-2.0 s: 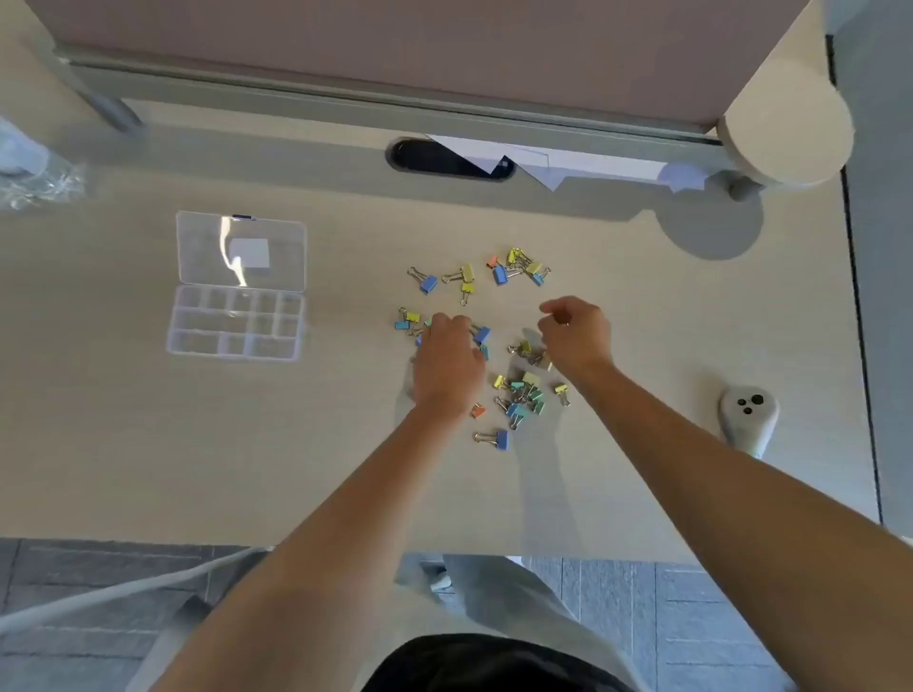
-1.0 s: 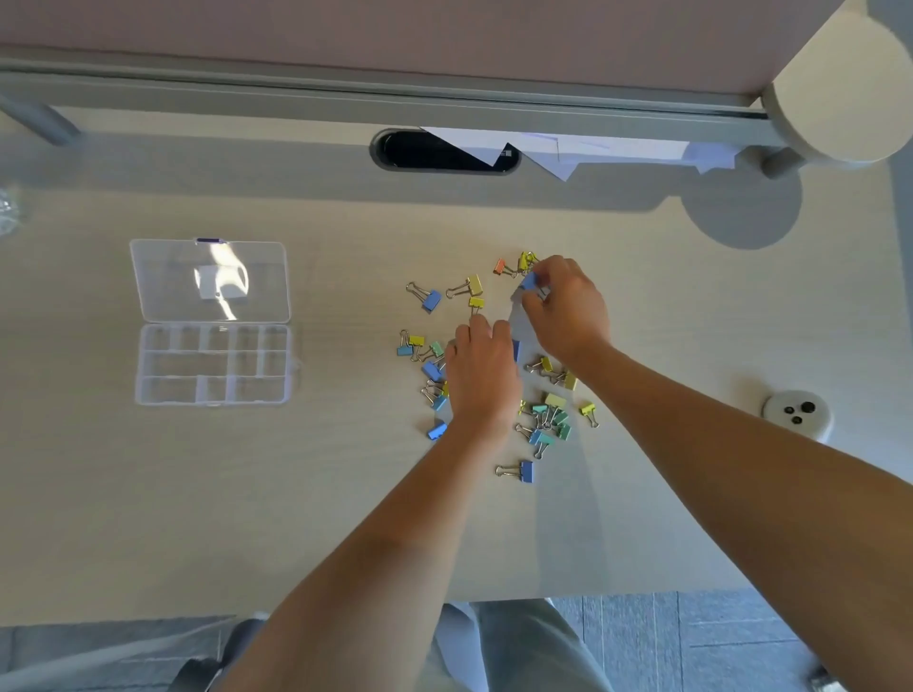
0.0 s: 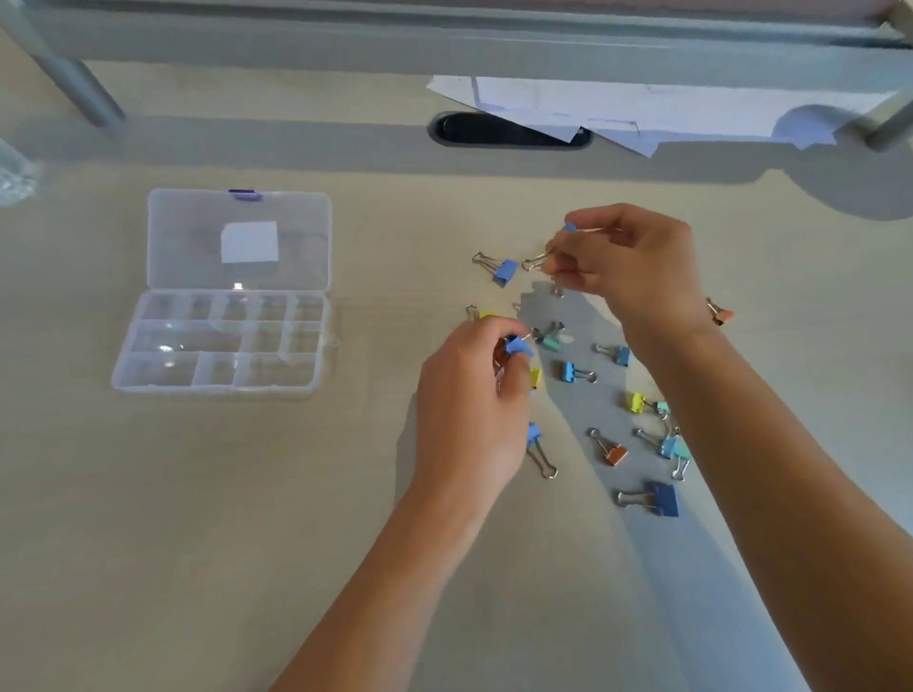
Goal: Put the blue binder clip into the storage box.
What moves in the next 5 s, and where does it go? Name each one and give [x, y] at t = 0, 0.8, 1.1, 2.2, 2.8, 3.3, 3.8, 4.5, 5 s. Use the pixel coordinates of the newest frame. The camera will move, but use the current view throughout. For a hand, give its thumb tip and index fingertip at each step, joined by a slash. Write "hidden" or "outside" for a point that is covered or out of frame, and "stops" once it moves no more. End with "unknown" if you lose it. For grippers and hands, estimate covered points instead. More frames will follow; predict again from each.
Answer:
clear plastic storage box: [231, 293] [231, 293] [256, 299] [295, 358] [303, 361] stops
blue binder clip: [571, 227] [273, 320] [314, 331] [308, 410] [316, 406] [310, 409] [318, 411] stops
blue binder clip: [516, 345] [165, 507] [188, 477] [219, 567] [214, 574] [182, 585] [120, 606] [243, 451] [252, 449]
left hand: [515, 356]/[528, 336] [195, 472]/[206, 466] [207, 452]/[218, 450] [255, 544]/[266, 530] [255, 540]/[266, 532] [244, 535]/[249, 541] [180, 544]/[191, 477] [276, 533]/[256, 457] [287, 538]/[261, 459]
right hand: [565, 242]/[569, 230] [280, 324]/[274, 325] [316, 328]/[314, 338] [293, 393]/[303, 401] [299, 399]/[316, 392] [286, 408]/[310, 400] [292, 473]/[276, 461] [299, 393]/[298, 390] [296, 385]/[297, 386]

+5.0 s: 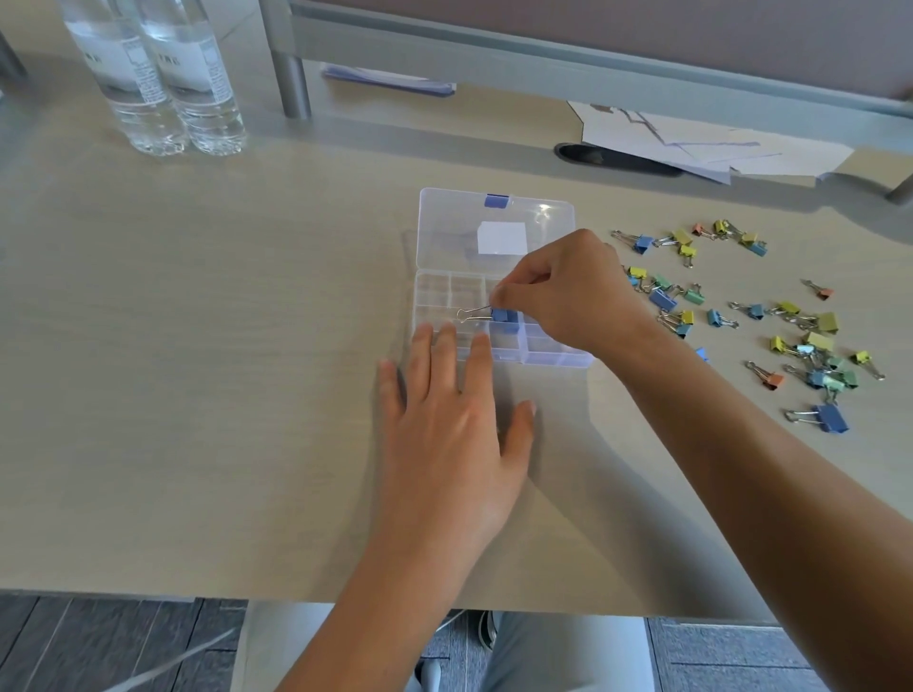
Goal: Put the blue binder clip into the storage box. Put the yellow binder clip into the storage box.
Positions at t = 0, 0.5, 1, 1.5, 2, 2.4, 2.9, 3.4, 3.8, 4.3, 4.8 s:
yellow binder clip: [749, 238] [749, 238] [749, 238] [749, 238] [749, 238] [749, 238] [749, 238] [749, 238] [753, 235] [759, 230] [707, 249]
left hand: [521, 401]/[477, 345] [520, 399]/[477, 346] [500, 362]/[487, 321] [498, 347]/[502, 308] [515, 324]/[516, 317] [710, 316]/[709, 298] [697, 247]/[693, 229] [686, 227]/[680, 218] [688, 236]/[671, 236] [709, 208]/[686, 212] [666, 161]/[642, 168]
right hand: [502, 291]/[501, 294] [504, 295]/[502, 300] [546, 289]/[520, 294] [560, 298]/[519, 308] [659, 287]/[622, 283] [824, 328]/[787, 320] [849, 286]/[817, 283] [805, 240]/[795, 241] [747, 237]/[765, 216] [755, 232]/[764, 222] [702, 262]/[705, 242]

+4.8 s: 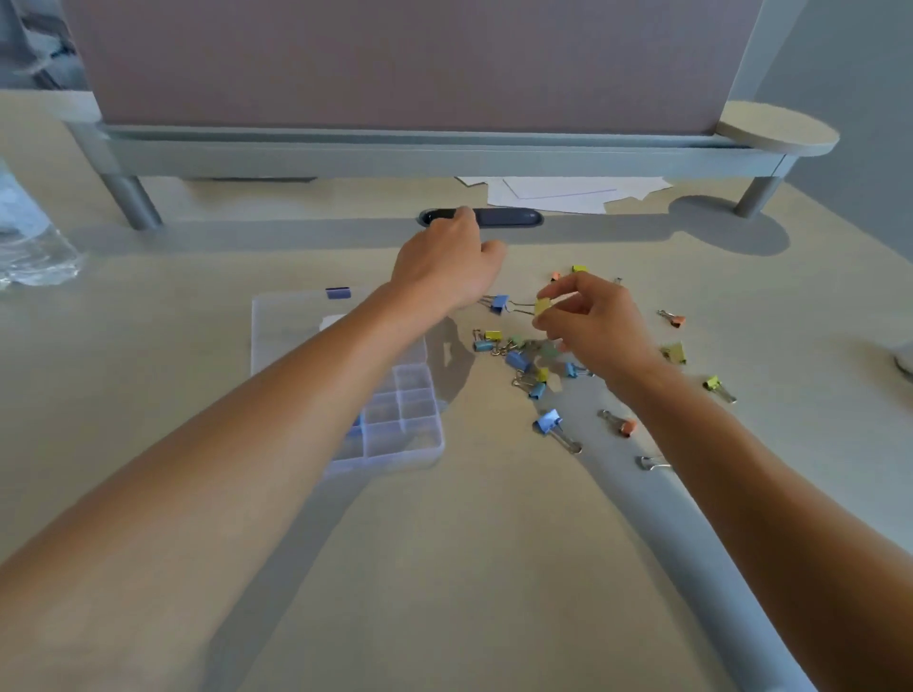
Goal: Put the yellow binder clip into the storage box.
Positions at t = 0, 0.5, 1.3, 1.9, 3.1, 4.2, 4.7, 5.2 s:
yellow binder clip: [544, 307] [403, 340] [326, 406] [315, 420] [334, 411] [326, 420] [339, 415] [349, 411]
yellow binder clip: hidden hidden [232, 447] [256, 440] hidden [268, 442] [290, 447] [312, 412]
left hand: [483, 233]/[467, 240] [312, 294]/[317, 325] [245, 475]/[267, 417] [267, 475]/[284, 434] [292, 453]/[319, 433] [275, 454]/[250, 394] [290, 460]/[261, 394] [272, 468]/[241, 417]
right hand: [543, 319]/[542, 300] [418, 356]/[404, 332] [322, 383]/[328, 386] [326, 384]/[325, 400] [365, 394]/[325, 401] [311, 415]/[327, 415] [304, 434]/[287, 437] [313, 389]/[305, 396]

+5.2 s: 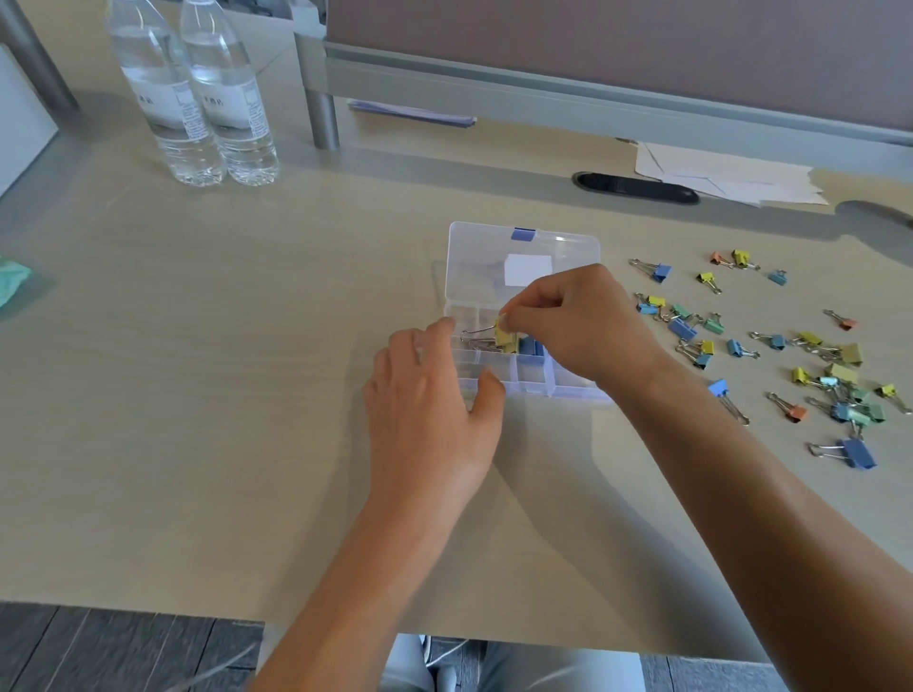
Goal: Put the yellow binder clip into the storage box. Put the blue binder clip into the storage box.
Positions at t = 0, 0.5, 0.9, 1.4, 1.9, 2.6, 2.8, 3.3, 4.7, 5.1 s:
blue binder clip: [660, 271] [660, 271] [660, 271] [660, 271] [660, 271] [660, 271] [660, 271] [660, 271] hidden [689, 271]
left hand: [481, 374]/[452, 325] [498, 394]/[479, 338] [495, 390]/[486, 337] [487, 384]/[489, 326] [484, 379]/[488, 329] [486, 380]/[489, 331] [488, 378]/[494, 331] [487, 380]/[498, 329] [713, 278]/[710, 256] [658, 272]/[671, 273]
right hand: [512, 314]/[503, 319] [508, 323]/[501, 331] [528, 331]/[520, 332] [515, 341]/[504, 337] [518, 337]/[502, 335] [537, 318]/[523, 316] [540, 316]/[527, 313] [544, 321]/[529, 320] [777, 344]/[771, 346] [721, 332]/[720, 325]

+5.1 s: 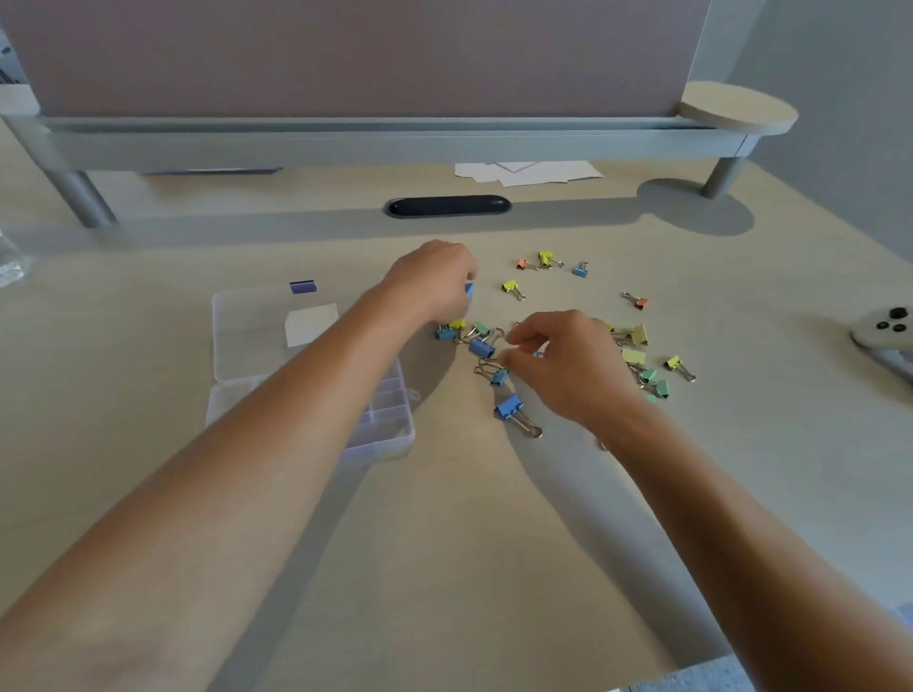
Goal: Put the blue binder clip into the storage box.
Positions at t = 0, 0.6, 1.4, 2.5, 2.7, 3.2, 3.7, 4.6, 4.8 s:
blue binder clip: [469, 290] [459, 270] [482, 271] [446, 377] [403, 441] [217, 531] [191, 526] [190, 522] [200, 517]
blue binder clip: [481, 347] [484, 343] [531, 393] [529, 367] [481, 380] [332, 406] [281, 446] [278, 455] [281, 456]
left hand: [446, 295]/[462, 293] [453, 269]/[464, 275] [473, 274]/[494, 284] [450, 385]/[457, 349] [405, 447]/[408, 389] [212, 551]/[241, 517] [174, 546]/[207, 470] [200, 524]/[196, 512] [202, 520]/[208, 490]
right hand: [506, 346]/[509, 337] [483, 334]/[485, 330] [578, 366]/[561, 358] [547, 375]/[522, 367] [485, 396]/[474, 381] [334, 417]/[331, 400] [268, 429]/[273, 425] [279, 436]/[259, 452] [285, 435]/[262, 453]

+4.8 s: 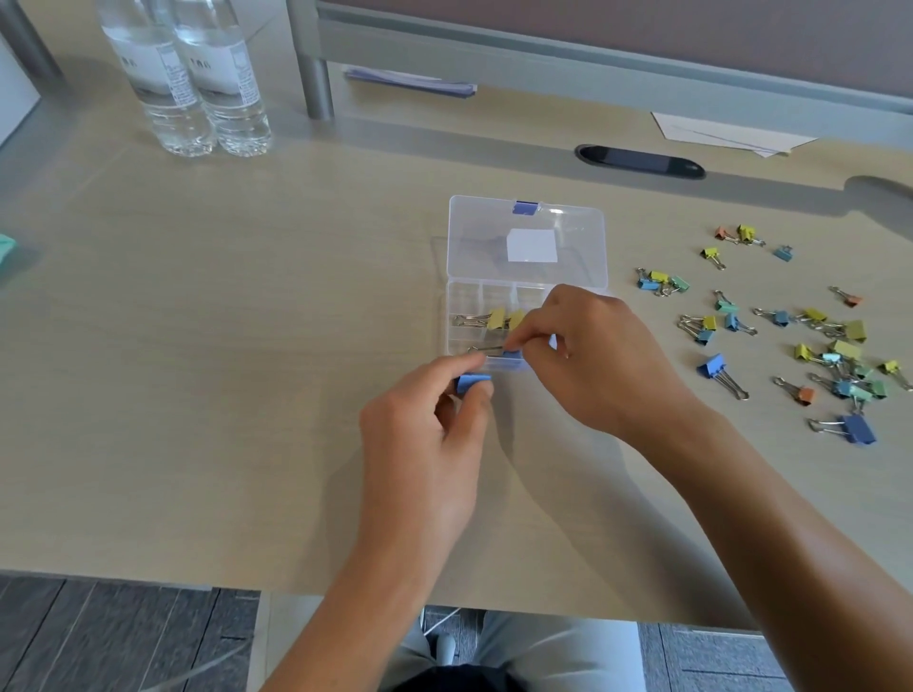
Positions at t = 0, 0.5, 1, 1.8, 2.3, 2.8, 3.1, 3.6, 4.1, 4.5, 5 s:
blue binder clip: [472, 382] [469, 347] [494, 329] [458, 345] stops
blue binder clip: [712, 367] [712, 367] [712, 367] [712, 367] [712, 367] hidden hidden hidden [743, 406] [672, 436] [545, 428]
yellow binder clip: [846, 350] [846, 350] [846, 350] [846, 350] [846, 350] [846, 350] hidden hidden hidden [725, 322] [582, 320]
left hand: [477, 385]/[489, 360] [470, 352]/[472, 339] [485, 351]/[449, 322] [510, 367]/[470, 329] [749, 406]/[705, 371] [894, 416]/[831, 381] [848, 395]/[808, 367] [710, 388]/[735, 370] [759, 396]/[746, 387] [695, 443]/[680, 436] [570, 430]/[539, 419]
right hand: [533, 334]/[504, 346] [529, 354]/[524, 374] [547, 314]/[543, 340] [544, 322]/[571, 351] [786, 405]/[801, 440] [909, 402]/[906, 399] [872, 339]/[885, 357] [868, 325]/[877, 355] [836, 329]/[835, 335] [726, 330]/[716, 321] [589, 329]/[588, 318]

